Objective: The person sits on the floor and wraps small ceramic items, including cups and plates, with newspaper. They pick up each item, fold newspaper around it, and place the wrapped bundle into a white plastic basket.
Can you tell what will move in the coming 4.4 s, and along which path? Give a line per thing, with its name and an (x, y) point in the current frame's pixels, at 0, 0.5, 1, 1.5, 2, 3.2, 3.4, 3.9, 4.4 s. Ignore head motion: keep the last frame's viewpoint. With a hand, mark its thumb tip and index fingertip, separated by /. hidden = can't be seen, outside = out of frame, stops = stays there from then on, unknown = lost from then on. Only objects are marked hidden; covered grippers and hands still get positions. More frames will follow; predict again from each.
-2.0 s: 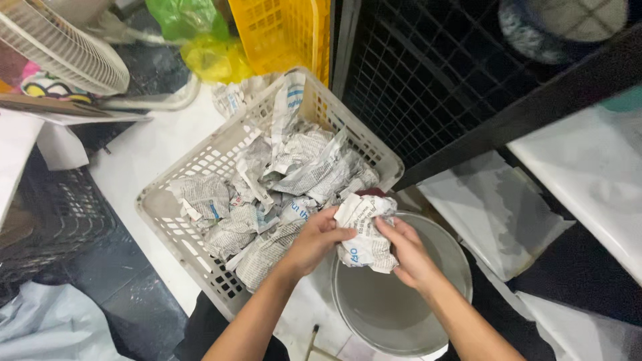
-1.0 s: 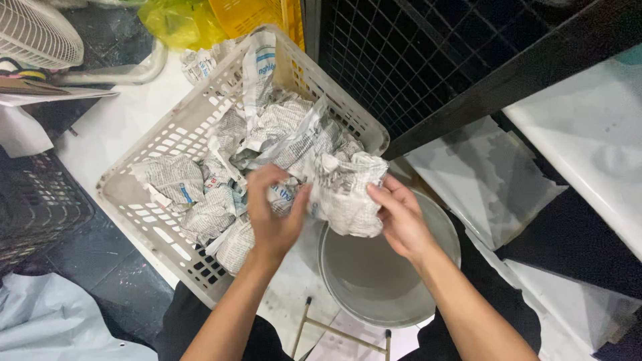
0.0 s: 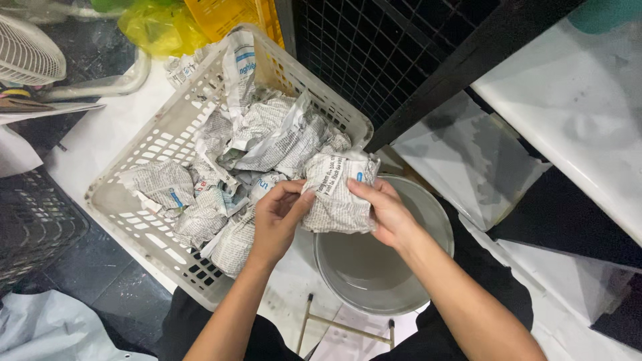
crumpled newspaper sheet with blue label: (338, 192) (326, 181) (322, 184) (304, 181) (237, 77) (267, 81) stops
small clear shot glass: hidden hidden (371, 201) (374, 194) (379, 178) (456, 146) (458, 144) (468, 103) hidden
left hand: (309, 197)/(309, 193) (291, 184)/(280, 192) (297, 211)/(308, 188) (306, 215)/(285, 161) (239, 106)/(232, 108) (257, 78)/(256, 60) (282, 169)/(281, 158) (313, 222)/(319, 214) (285, 194)/(289, 185)
right hand: (352, 181)/(336, 178) (359, 173)/(341, 168) (355, 178)/(361, 164) (369, 178)/(373, 154) (377, 172)/(367, 160) (443, 150)/(453, 138) (445, 145)/(453, 136) (465, 99)/(482, 84) (460, 106)/(478, 93)

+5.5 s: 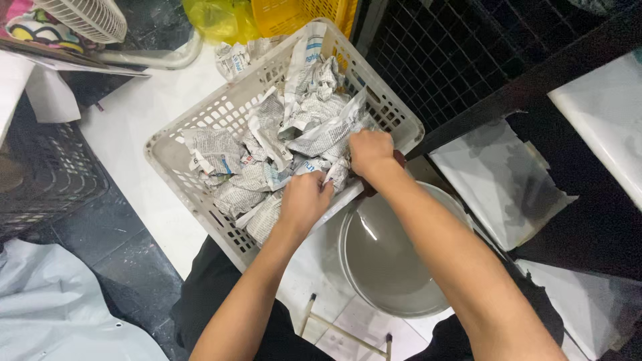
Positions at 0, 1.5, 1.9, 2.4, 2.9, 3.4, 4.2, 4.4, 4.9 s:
crumpled newspaper sheet with blue headline: (346, 160) (379, 203) (380, 197) (376, 194) (368, 190) (368, 189) (379, 188) stops
left hand: (330, 183)/(324, 181) (371, 211)/(372, 198) (363, 201)/(366, 186) (371, 218)/(372, 197) (362, 199)/(364, 186) (365, 203)/(368, 192) (375, 220)/(376, 200) (375, 217)/(375, 201) (377, 229)/(375, 208)
right hand: (360, 156)/(358, 147) (389, 214)/(385, 192) (391, 209)/(387, 197) (393, 203)/(387, 198) (389, 207)/(388, 202) (385, 219)/(387, 192) (398, 202)/(396, 185) (396, 205)/(394, 186) (396, 203)/(394, 193)

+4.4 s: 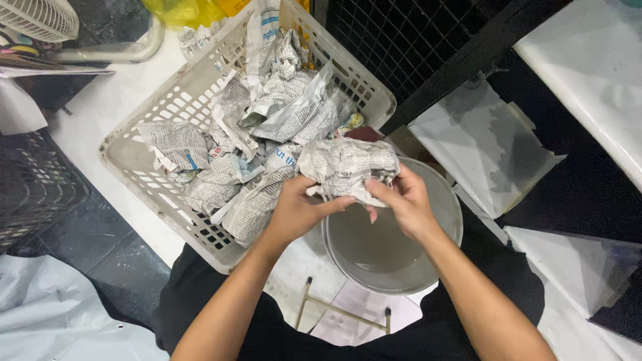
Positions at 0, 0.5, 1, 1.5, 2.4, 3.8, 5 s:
crumpled newspaper sheet with blue headline: (348, 170) (347, 169) (352, 166) (360, 173) (382, 142) (358, 186) (362, 222)
small clear shot glass: hidden hidden hidden hidden (288, 172) (296, 174) (314, 201)
left hand: (347, 203)/(346, 186) (351, 214)/(347, 192) (353, 213)/(355, 200) (342, 203)/(348, 196) (295, 159)/(297, 148) (322, 185)/(313, 180) (335, 225)/(334, 208)
right hand: (369, 187)/(367, 168) (369, 185)/(368, 175) (364, 198)/(365, 181) (378, 198)/(378, 187) (391, 178)/(397, 154) (394, 167)/(399, 156) (386, 201)/(381, 186)

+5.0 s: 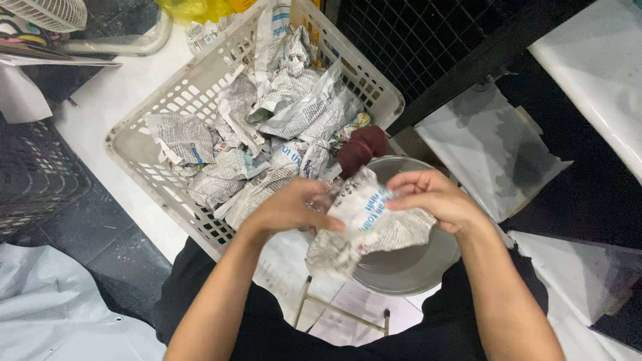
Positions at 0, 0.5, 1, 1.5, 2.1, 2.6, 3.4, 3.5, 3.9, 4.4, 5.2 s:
crumpled newspaper sheet with blue headline: (366, 223) (356, 197) (366, 203) (358, 199) (359, 224) (350, 201) (370, 164) (366, 166) (356, 182) (358, 178) hidden
small clear shot glass: (319, 201) (312, 182) (301, 182) (299, 196) (318, 184) (288, 177) (323, 179) (321, 181) (321, 179) (305, 172) (279, 138)
left hand: (339, 226)/(338, 208) (339, 191)/(327, 183) (319, 192)/(314, 183) (316, 161)/(335, 162) (336, 217)/(323, 200) (318, 202)/(306, 188) (352, 203)/(357, 170) (351, 205)/(354, 166) (347, 199)/(339, 180) (338, 180)/(326, 184) (301, 135)/(296, 135)
right hand: (391, 202)/(386, 187) (375, 184)/(385, 160) (398, 189)/(397, 180) (384, 209)/(382, 201) (400, 241)/(378, 229) (380, 201)/(375, 190) (384, 178)/(402, 151) (376, 181)/(380, 165) (370, 195)/(370, 172) (366, 180)/(366, 163) (291, 43)/(295, 32)

